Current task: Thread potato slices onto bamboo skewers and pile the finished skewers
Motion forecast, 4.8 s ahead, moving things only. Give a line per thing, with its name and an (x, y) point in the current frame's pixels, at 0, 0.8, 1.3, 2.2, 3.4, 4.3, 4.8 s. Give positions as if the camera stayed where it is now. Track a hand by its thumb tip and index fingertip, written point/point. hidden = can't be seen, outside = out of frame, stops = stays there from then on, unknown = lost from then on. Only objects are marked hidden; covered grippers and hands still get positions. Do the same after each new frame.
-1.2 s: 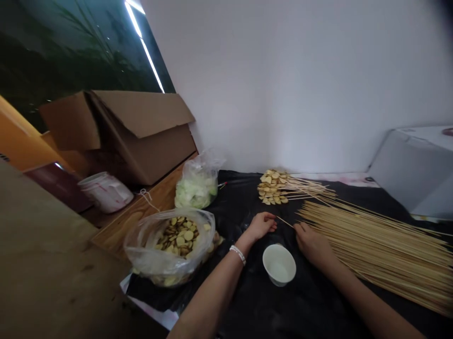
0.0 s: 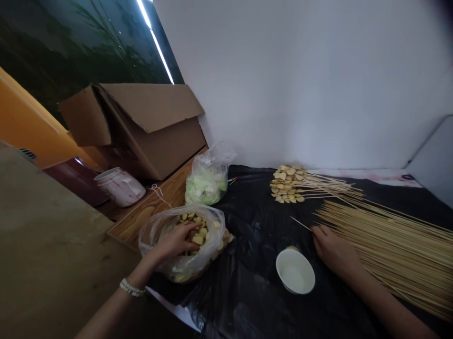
handful of potato slices: hidden hidden hidden (191, 232) (271, 231) (291, 259) (290, 269)
left hand: (197, 243)/(202, 224) (196, 259)/(204, 232) (201, 254)/(210, 235) (198, 235)/(200, 228) (288, 232)/(278, 222) (313, 267)/(313, 257) (296, 234)/(292, 229)

